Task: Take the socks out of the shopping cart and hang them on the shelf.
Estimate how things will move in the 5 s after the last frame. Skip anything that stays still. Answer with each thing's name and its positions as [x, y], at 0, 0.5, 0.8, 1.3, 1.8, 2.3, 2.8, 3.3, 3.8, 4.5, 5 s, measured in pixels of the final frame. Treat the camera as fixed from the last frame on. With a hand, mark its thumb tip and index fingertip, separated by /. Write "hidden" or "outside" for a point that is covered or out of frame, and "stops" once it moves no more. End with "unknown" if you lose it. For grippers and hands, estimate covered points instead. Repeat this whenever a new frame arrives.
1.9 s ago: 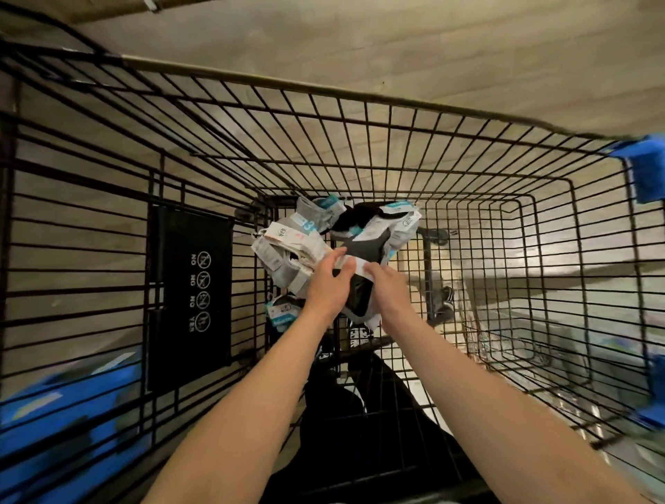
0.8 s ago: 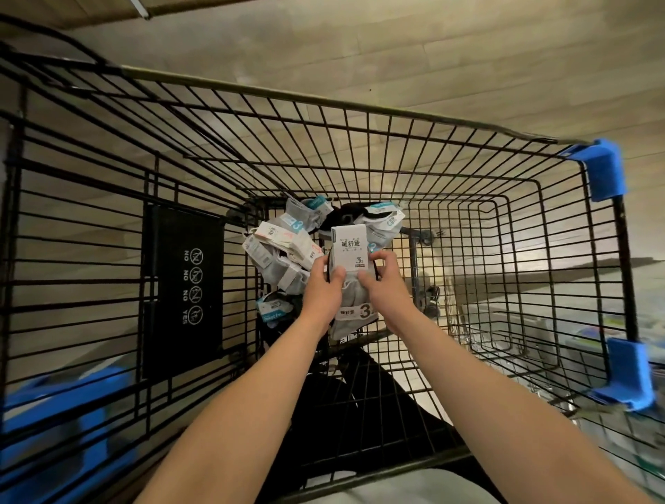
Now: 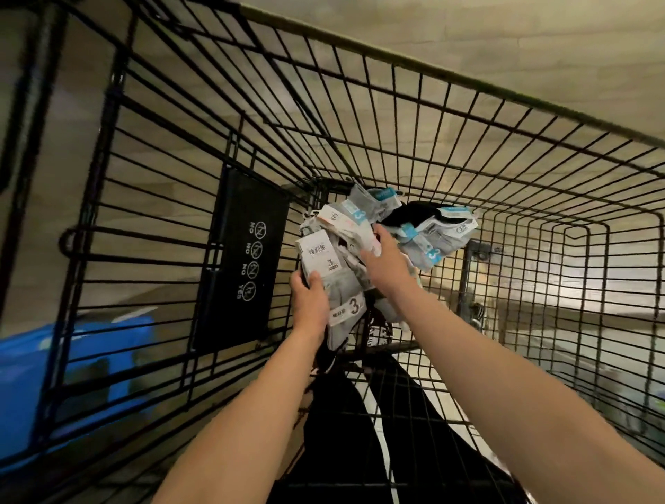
gray sock pack with white label: [332, 286] [323, 276] [334, 269] [452, 305] outside outside outside outside outside outside outside
white sock pack with white label: [351, 233] [350, 253] [367, 249] [513, 321] outside outside outside outside outside hidden hidden
left hand: [312, 272]/[306, 269] [308, 266]/[304, 263] [322, 258]/[314, 254] [442, 281]/[421, 268] outside outside outside outside outside outside outside
right hand: [363, 249]/[373, 226] [344, 245]/[356, 247] [371, 242]/[378, 239] [535, 310]/[531, 296] outside outside outside outside outside outside outside

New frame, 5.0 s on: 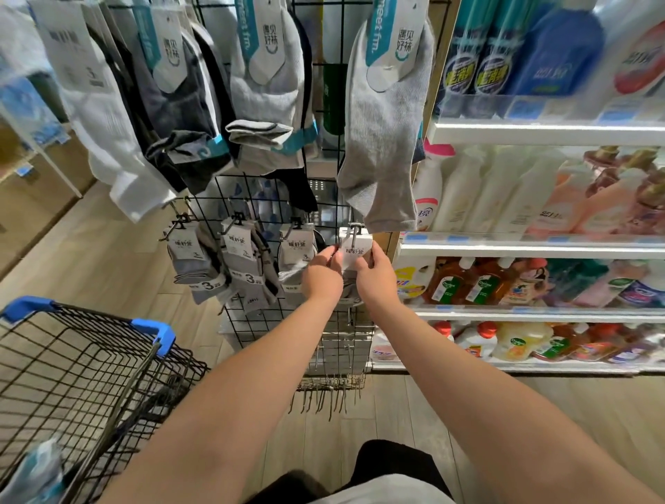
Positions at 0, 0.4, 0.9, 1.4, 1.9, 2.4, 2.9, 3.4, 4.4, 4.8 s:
left hand: [338, 251]/[333, 246] [334, 264]/[331, 252] [203, 379]/[216, 373] outside outside outside outside outside outside outside
right hand: [357, 259]/[359, 241] [364, 270]/[361, 259] [237, 355]/[229, 358] outside outside outside outside [17, 482]/[26, 474] [9, 437]/outside outside

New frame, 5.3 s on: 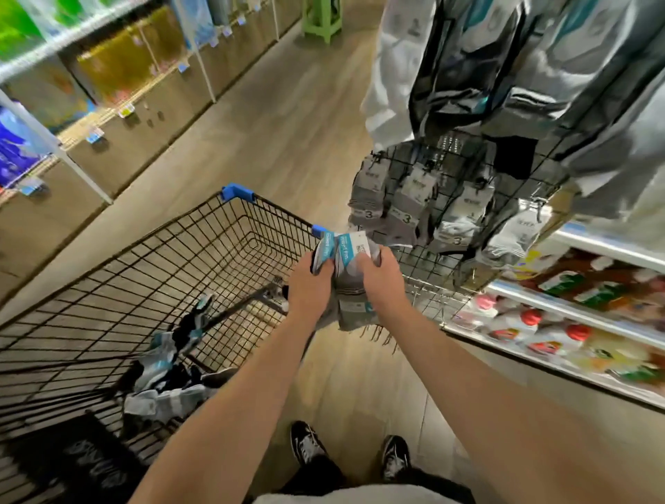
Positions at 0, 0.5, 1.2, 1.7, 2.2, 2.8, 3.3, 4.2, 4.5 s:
light gray sock pack with teal label: [325, 275] [371, 297] [359, 273] [359, 269] [361, 275] [366, 268] stops
gray sock pack with teal label and band: [355, 279] [402, 292] [378, 258] [373, 244] [370, 242] hidden hidden hidden hidden
left hand: [328, 259]/[328, 258] [363, 278]/[363, 280] [354, 259]/[354, 257] [352, 257]/[353, 259] [355, 262]/[358, 261] [363, 255]/[362, 249] [362, 253]/[361, 244] [356, 254]/[359, 240] [355, 269]/[357, 264]
right hand: [363, 255]/[364, 258] [407, 276]/[404, 268] [380, 261]/[381, 251] [374, 245]/[381, 236] [378, 255]/[385, 247] [375, 257]/[375, 256] [370, 252]/[378, 242] [371, 257]/[372, 249] [373, 264]/[369, 259]

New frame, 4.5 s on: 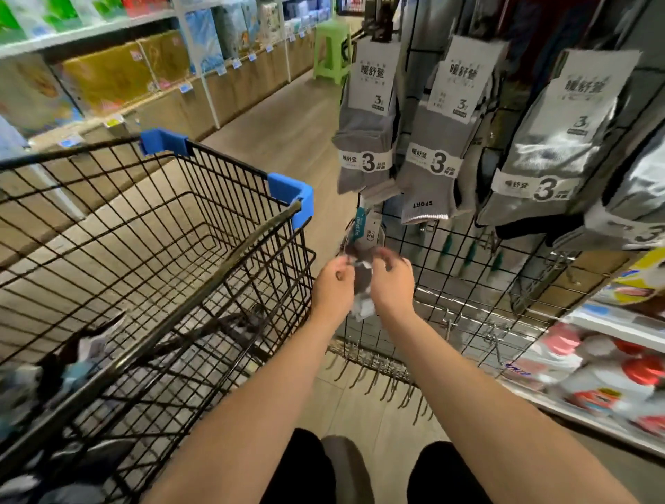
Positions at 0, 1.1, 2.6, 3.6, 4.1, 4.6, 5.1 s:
black sock pack with teal label: outside outside outside [47, 399] [18, 383] [87, 254] [365, 316]
black sock pack with teal label: [78, 356] [78, 356] [78, 356] [83, 343] [29, 310] [113, 239] [490, 329]
left hand: [349, 266]/[352, 259] outside outside [1, 385]/[12, 387] outside outside/[27, 180] [370, 271]/[348, 278]
right hand: [380, 258]/[373, 251] outside outside [65, 347]/[99, 341] [41, 301]/[43, 280] [129, 142]/[165, 172] [511, 257]/[497, 243]

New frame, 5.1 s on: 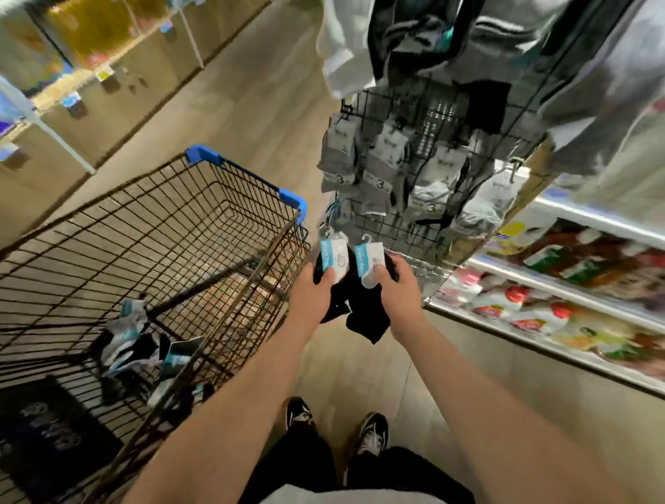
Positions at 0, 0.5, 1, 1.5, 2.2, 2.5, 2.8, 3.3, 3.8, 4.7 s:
black sock pack with teal label: [332, 279] [352, 267] [358, 251] [363, 252] [371, 252] [370, 244] [372, 240] [375, 242] [372, 236] [366, 230]
black sock pack with teal label: [369, 289] [380, 265] [377, 242] [380, 228] hidden hidden hidden hidden hidden hidden
left hand: [331, 268]/[324, 266] [352, 257]/[347, 253] [359, 241]/[355, 232] [361, 242]/[360, 232] [372, 242]/[366, 229] [369, 233]/[369, 230] [368, 233]/[365, 227] [373, 235]/[371, 233] [364, 233]/[364, 223] [325, 266]/[335, 264]
right hand: [379, 265]/[377, 258] [389, 250]/[389, 244] [383, 230]/[386, 221] [381, 228]/[383, 222] [378, 245]/[380, 239] [381, 235]/[389, 223] [381, 233]/[386, 225] [386, 239]/[393, 225] [377, 236]/[386, 225] [342, 259]/[334, 258]

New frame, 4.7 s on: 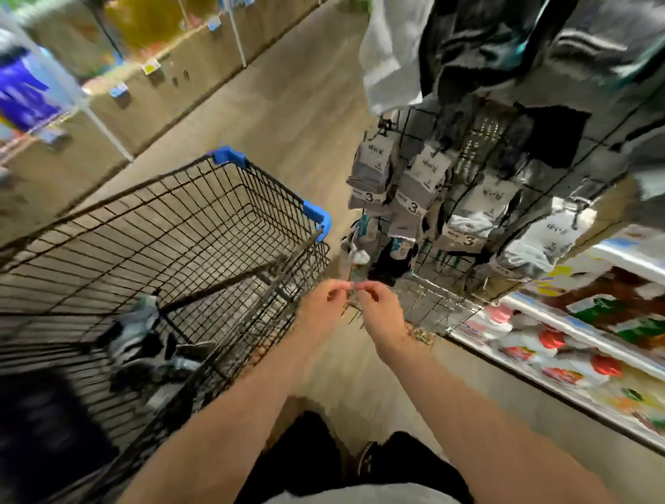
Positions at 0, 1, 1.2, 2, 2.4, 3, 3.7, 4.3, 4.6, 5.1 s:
dark gray sock pack with teal label: [182, 364] [182, 364] [178, 367] [191, 373] [161, 378] [163, 388] [136, 329] [258, 261] [358, 297] [408, 309]
black and white sock pack with teal label: hidden [132, 351] [132, 351] [132, 351] [132, 351] [146, 361] [128, 307] [283, 270] [399, 325] [444, 322]
left hand: [342, 294]/[354, 293] [135, 379]/[138, 376] [148, 378]/[151, 371] [150, 374]/[151, 379] [114, 371]/[120, 375] [125, 381]/[130, 387] [99, 316]/[101, 318] [225, 242]/[228, 248] [354, 287]/[341, 270] [411, 304]/[411, 298]
right hand: [362, 288]/[353, 286] [141, 333]/[141, 333] [149, 345]/[152, 341] [171, 360]/[168, 355] [144, 346]/[141, 347] [141, 363]/[156, 348] [118, 289]/[124, 292] [290, 242]/[301, 246] [417, 308]/[414, 301] [455, 317]/[453, 311]

